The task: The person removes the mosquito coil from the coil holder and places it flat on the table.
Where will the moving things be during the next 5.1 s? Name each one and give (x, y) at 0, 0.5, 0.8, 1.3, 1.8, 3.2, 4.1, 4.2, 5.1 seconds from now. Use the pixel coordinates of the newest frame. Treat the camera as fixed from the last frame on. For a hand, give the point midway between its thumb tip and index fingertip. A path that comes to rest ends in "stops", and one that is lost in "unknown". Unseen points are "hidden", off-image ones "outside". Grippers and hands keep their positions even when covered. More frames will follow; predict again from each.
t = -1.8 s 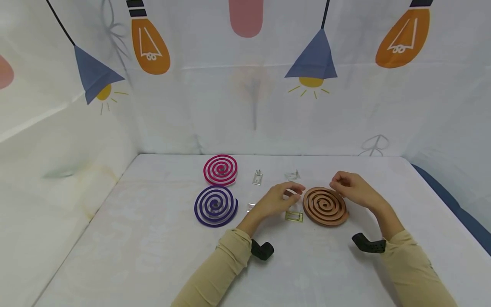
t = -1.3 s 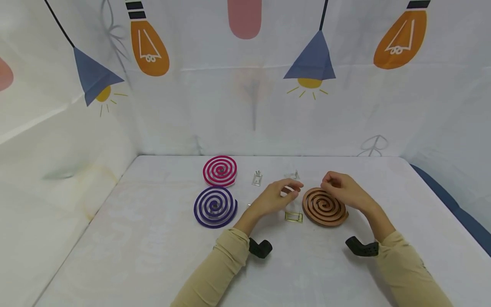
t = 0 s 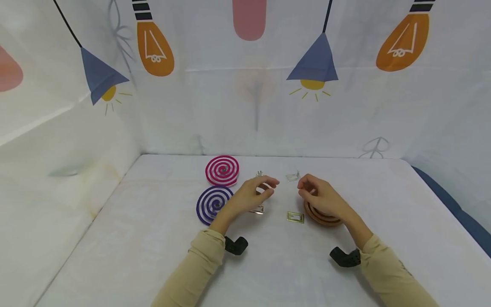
left hand: (277, 189) (262, 191) (250, 189) (227, 187) (207, 186) (204, 196) (204, 196) (204, 195) (209, 192)
right hand: (301, 192) (291, 192) (282, 193) (269, 196) (247, 199) (230, 202) (230, 202) (231, 201) (234, 197)

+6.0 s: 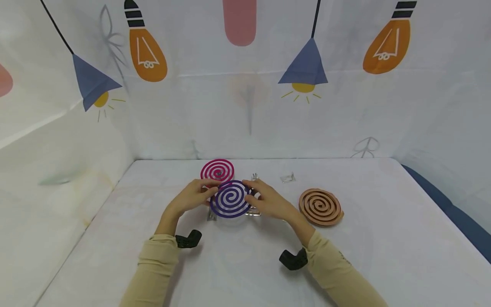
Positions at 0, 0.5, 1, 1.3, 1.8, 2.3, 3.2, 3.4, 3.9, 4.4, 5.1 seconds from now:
purple mosquito coil: (231, 199) (238, 197) (247, 197) (251, 198) (258, 199) (262, 199) (269, 200) (272, 200) (276, 200) (280, 201) (286, 200)
left hand: (220, 189) (226, 189) (232, 191) (235, 194) (242, 194) (246, 196) (253, 198) (255, 199) (259, 200) (262, 200) (270, 200)
right hand: (244, 191) (250, 188) (257, 187) (261, 186) (266, 186) (270, 186) (274, 188) (275, 187) (279, 186) (282, 186) (288, 187)

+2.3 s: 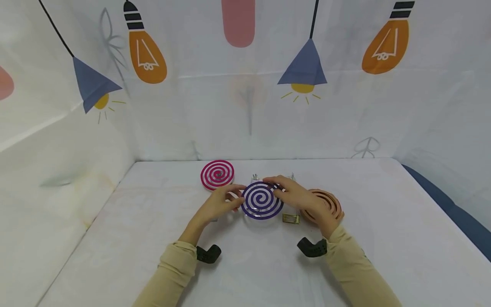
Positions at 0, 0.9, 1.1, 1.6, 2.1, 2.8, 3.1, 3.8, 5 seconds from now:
purple mosquito coil: (262, 200) (269, 201) (272, 201) (276, 200) (280, 201) (285, 201) (290, 200) (300, 198) (317, 200)
left hand: (246, 196) (253, 199) (255, 199) (258, 200) (262, 201) (269, 201) (273, 200) (284, 197) (299, 199)
right hand: (269, 186) (274, 188) (275, 188) (279, 187) (282, 187) (288, 187) (291, 186) (302, 184) (315, 185)

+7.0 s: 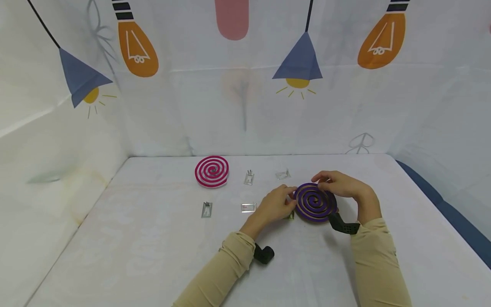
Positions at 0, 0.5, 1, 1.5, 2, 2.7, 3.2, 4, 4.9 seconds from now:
left hand: (299, 197) (299, 198) (295, 196) (289, 191) (283, 185) (268, 178) (255, 174) (244, 170) (212, 162)
right hand: (318, 185) (318, 185) (316, 183) (312, 180) (304, 177) (290, 174) (285, 173) (273, 178) (256, 179)

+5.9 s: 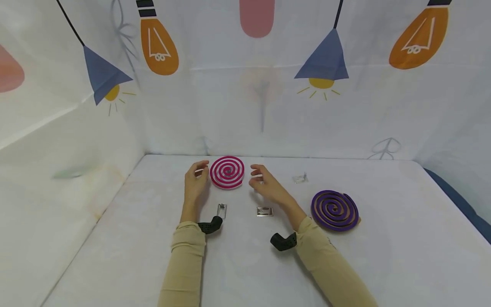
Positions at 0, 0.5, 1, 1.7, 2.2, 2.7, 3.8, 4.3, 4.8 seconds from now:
pink mosquito coil: (227, 171) (227, 171) (226, 172) (227, 174) (227, 175) (228, 175) (230, 177) (232, 177) (237, 179)
left hand: (206, 166) (206, 167) (209, 169) (208, 169) (209, 170) (210, 170) (213, 171) (215, 171) (220, 173)
right hand: (251, 175) (247, 174) (240, 175) (240, 176) (241, 176) (242, 177) (245, 179) (247, 180) (251, 179)

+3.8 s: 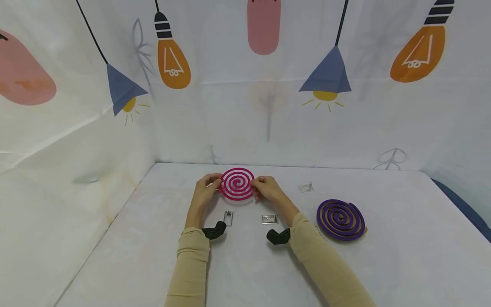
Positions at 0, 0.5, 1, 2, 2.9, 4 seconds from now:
pink mosquito coil: (237, 183) (239, 184) (244, 185) (255, 184) (264, 185) (277, 188)
left hand: (220, 178) (223, 178) (228, 180) (240, 179) (247, 178) (261, 180)
right hand: (251, 186) (253, 187) (258, 186) (270, 181) (279, 180) (293, 184)

